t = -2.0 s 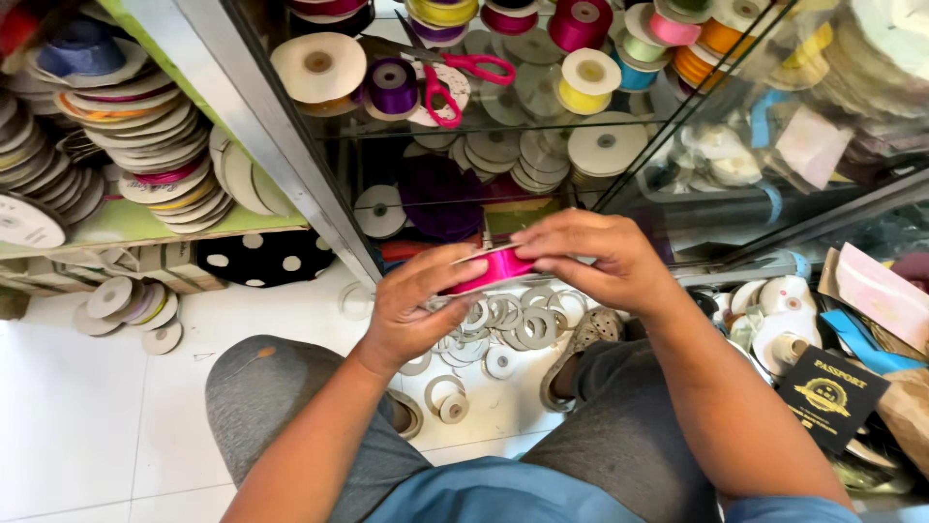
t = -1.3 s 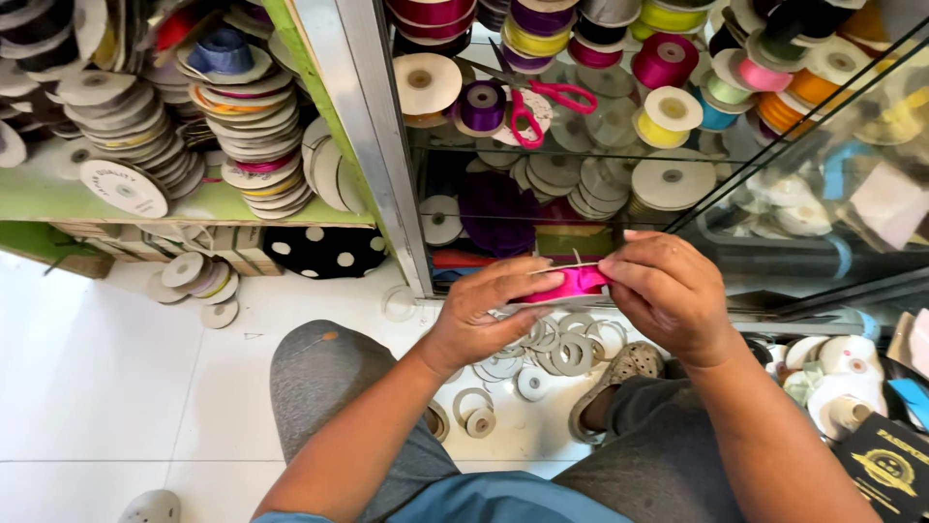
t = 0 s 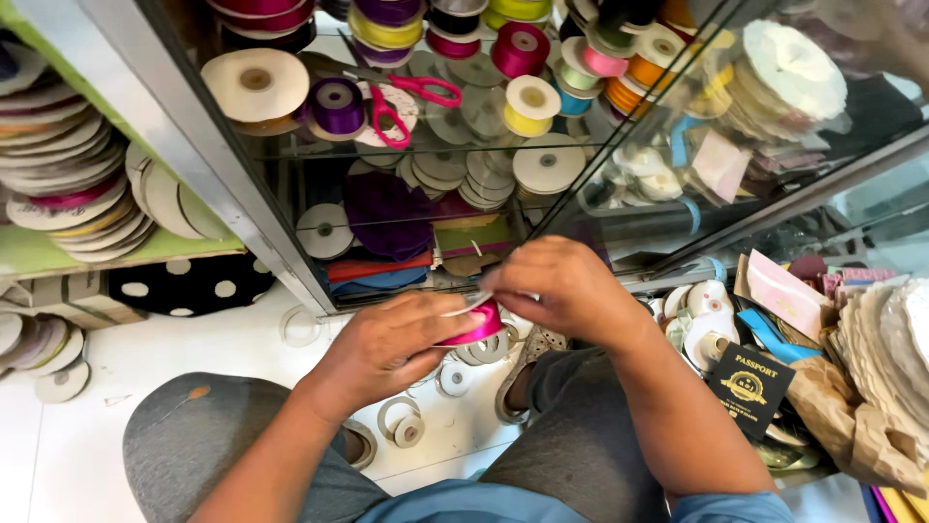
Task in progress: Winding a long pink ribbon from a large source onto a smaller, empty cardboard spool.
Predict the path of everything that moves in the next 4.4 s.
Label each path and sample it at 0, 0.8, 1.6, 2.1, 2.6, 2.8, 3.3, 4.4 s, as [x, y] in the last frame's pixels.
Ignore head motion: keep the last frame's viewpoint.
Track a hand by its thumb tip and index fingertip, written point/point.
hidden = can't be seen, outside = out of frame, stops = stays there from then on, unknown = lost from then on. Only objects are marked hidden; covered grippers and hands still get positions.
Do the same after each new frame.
large pink ribbon spool: [469, 321] [474, 337] [449, 298] [454, 291] [445, 304] [436, 371] [402, 381] [399, 369]
purple cloth: [388, 214] [388, 214] [388, 214] [388, 214] [388, 214] [388, 214] [381, 220] [398, 258]
left hand: [455, 343]/[481, 321] [456, 359]/[479, 328] [433, 325]/[447, 295] [444, 319]/[446, 281] [445, 340]/[432, 287] [433, 360]/[419, 335] [386, 383]/[383, 367] [387, 376]/[369, 344]
right hand: [491, 293]/[488, 290] [501, 318]/[483, 316] [483, 296]/[470, 272] [460, 312]/[453, 264] [469, 319]/[464, 270] [431, 335]/[421, 327] [391, 194]/[383, 189] [412, 261]/[411, 245]

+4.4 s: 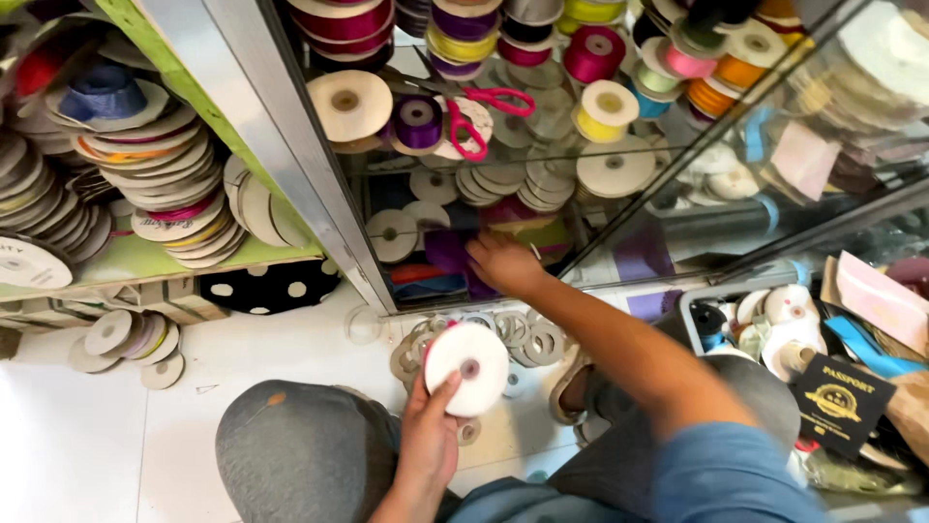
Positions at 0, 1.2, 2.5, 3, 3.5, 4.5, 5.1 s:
large pink ribbon spool: [466, 369] [475, 252] [474, 253] [510, 278] [515, 261] [441, 229] [448, 232]
purple cloth: [456, 259] [510, 242] [514, 266] [582, 338] [576, 311] [512, 227] [539, 191]
left hand: [456, 375]/[436, 344] [436, 247]/[450, 212] [455, 242]/[457, 234] [507, 303]/[542, 285] [486, 260]/[475, 216] [432, 241]/[395, 199] [427, 241]/[420, 226]
right hand: [472, 262]/[472, 246] [504, 259]/[498, 231] [498, 301]/[482, 279] [556, 274]/[526, 269] [544, 265]/[537, 236] [514, 239]/[503, 214] [490, 278]/[497, 230]

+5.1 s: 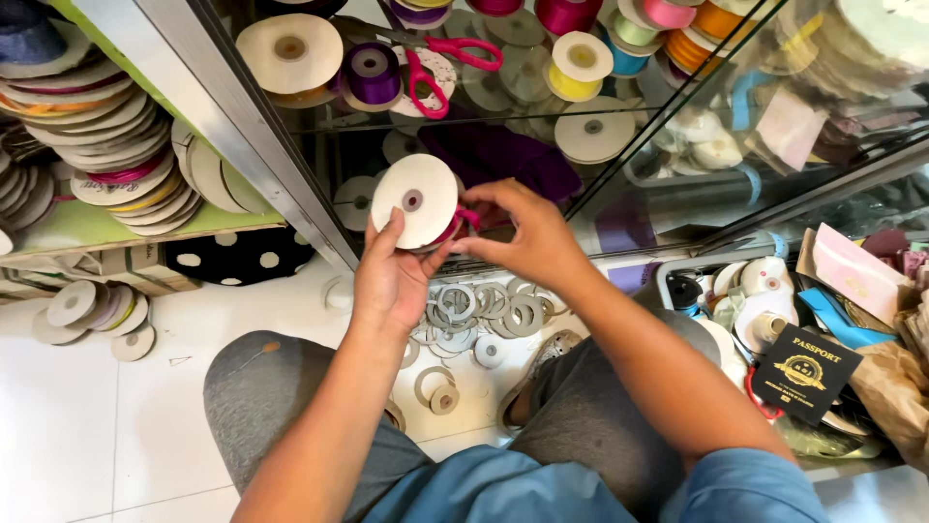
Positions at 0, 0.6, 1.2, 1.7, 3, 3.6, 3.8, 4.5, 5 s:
large pink ribbon spool: [417, 202] [457, 221] [469, 225] [468, 241] [464, 242] [467, 238] [470, 239] [468, 246] [482, 261]
left hand: [394, 212]/[388, 195] [431, 223]/[437, 211] [464, 238]/[454, 196] [463, 263]/[468, 222] [472, 259]/[460, 225] [474, 254]/[458, 222] [474, 252]/[462, 223] [466, 268]/[461, 226] [480, 267]/[469, 226]
right hand: [456, 251]/[464, 200] [491, 223]/[493, 212] [495, 209]/[500, 205] [512, 231]/[516, 225] [513, 251]/[501, 252] [521, 238]/[512, 229] [523, 239]/[513, 241] [507, 261]/[503, 253] [515, 246]/[500, 222]

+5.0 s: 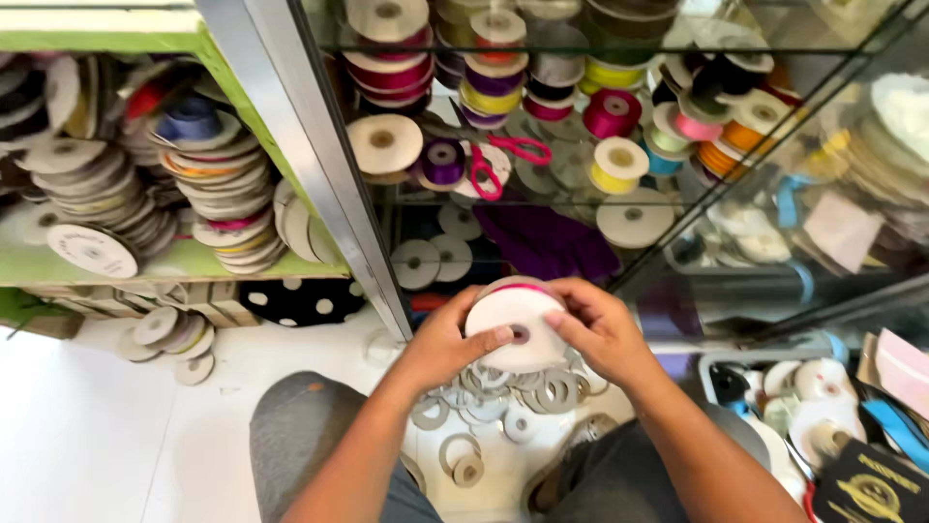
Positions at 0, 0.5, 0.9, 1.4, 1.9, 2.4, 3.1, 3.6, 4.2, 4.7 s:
large pink ribbon spool: [517, 325] [525, 275] [554, 304] [556, 320] [602, 254] [380, 13] [379, 23] stops
small pink ribbon spool: [388, 20] [388, 20] [411, 85] [439, 164] [468, 244] [466, 274] [478, 270] [474, 273] [451, 245] [453, 198]
pink-handled scissors: [493, 158] [493, 158] [493, 158] [493, 158] [493, 158] [493, 158] [493, 158] [472, 151] [487, 154] [516, 143]
left hand: [514, 330]/[508, 292] [510, 244]/[509, 238] [480, 102]/[453, 40] [465, 65]/[436, 16] [493, 270]/[477, 229] [498, 298]/[488, 261] [508, 294]/[500, 256] [503, 295]/[498, 260] [472, 278]/[472, 235] [473, 220]/[471, 178]
right hand: [548, 314]/[536, 292] [542, 336]/[543, 268] [590, 321]/[575, 286] [585, 338]/[572, 306] [630, 283]/[640, 237] [408, 36]/[367, 11] [396, 90]/[365, 5] [455, 180]/[463, 123] [480, 215]/[472, 184] [528, 175]/[519, 174]

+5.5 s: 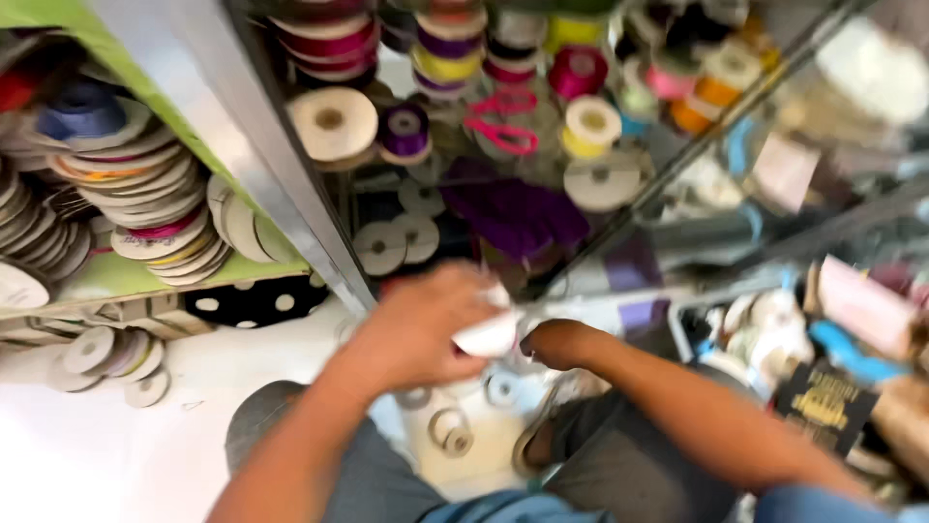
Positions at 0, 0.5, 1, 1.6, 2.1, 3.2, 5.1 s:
small pink ribbon spool: [485, 325] [462, 363] [478, 297] [558, 274] [573, 267] [531, 263] hidden
left hand: [489, 357]/[501, 311] [456, 380]/[467, 353] [486, 324]/[487, 264] [558, 324]/[563, 255] [566, 304]/[559, 246] [525, 286]/[519, 243] outside
right hand: [531, 358]/[527, 357] [496, 315]/[485, 311] [498, 266]/[470, 263] [552, 269]/[533, 222] [599, 245]/[547, 224] [555, 247]/[555, 249] [568, 332]/[545, 289]

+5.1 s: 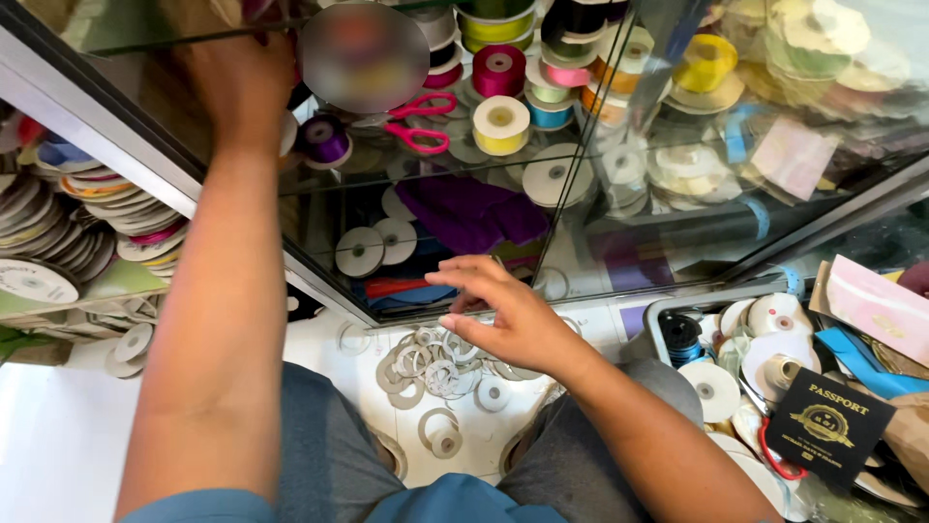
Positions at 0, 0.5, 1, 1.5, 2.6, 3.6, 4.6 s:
stack of black and pink spools: [572, 41] [572, 41] [572, 41] [572, 41] [514, 2] [590, 99] [580, 105]
left hand: [265, 9]/outside [309, 41]/[280, 35] unknown
right hand: [447, 322]/[428, 281] [442, 333]/[425, 287] [441, 340]/[423, 294] [434, 350]/[414, 312] [433, 358]/[412, 321] [424, 375]/[412, 341] [458, 387]/[443, 358]

